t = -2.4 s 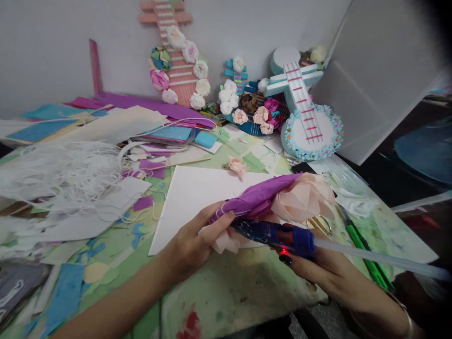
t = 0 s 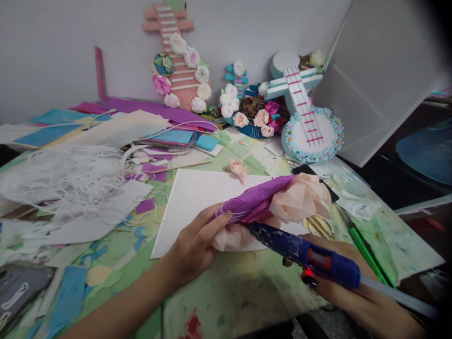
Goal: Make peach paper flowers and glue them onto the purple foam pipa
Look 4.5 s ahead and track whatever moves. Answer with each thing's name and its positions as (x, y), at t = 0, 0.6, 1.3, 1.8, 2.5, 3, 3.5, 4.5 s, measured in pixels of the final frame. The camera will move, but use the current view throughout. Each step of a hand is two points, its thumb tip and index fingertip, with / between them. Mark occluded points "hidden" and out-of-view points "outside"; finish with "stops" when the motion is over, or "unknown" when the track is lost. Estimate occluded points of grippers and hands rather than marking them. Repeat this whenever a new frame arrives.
purple foam pipa with peach flowers: (260, 202) (264, 204) (267, 205) (264, 204) (263, 203) (262, 202) (261, 200) (228, 179)
blue hot glue gun: (300, 252) (288, 256) (276, 254) (277, 253) (283, 260) (299, 283) (310, 293) (318, 263)
left hand: (219, 233)/(227, 215) (220, 234)/(231, 219) (222, 237)/(232, 221) (220, 234)/(230, 220) (221, 234)/(230, 220) (219, 234)/(229, 218) (216, 232)/(228, 216) (210, 201)/(187, 170)
right hand: (303, 269)/(298, 268) (288, 273)/(277, 264) (280, 276)/(266, 264) (282, 270)/(268, 262) (283, 281)/(274, 266) (297, 300)/(284, 276) (324, 334)/(299, 276) (303, 266)/(308, 253)

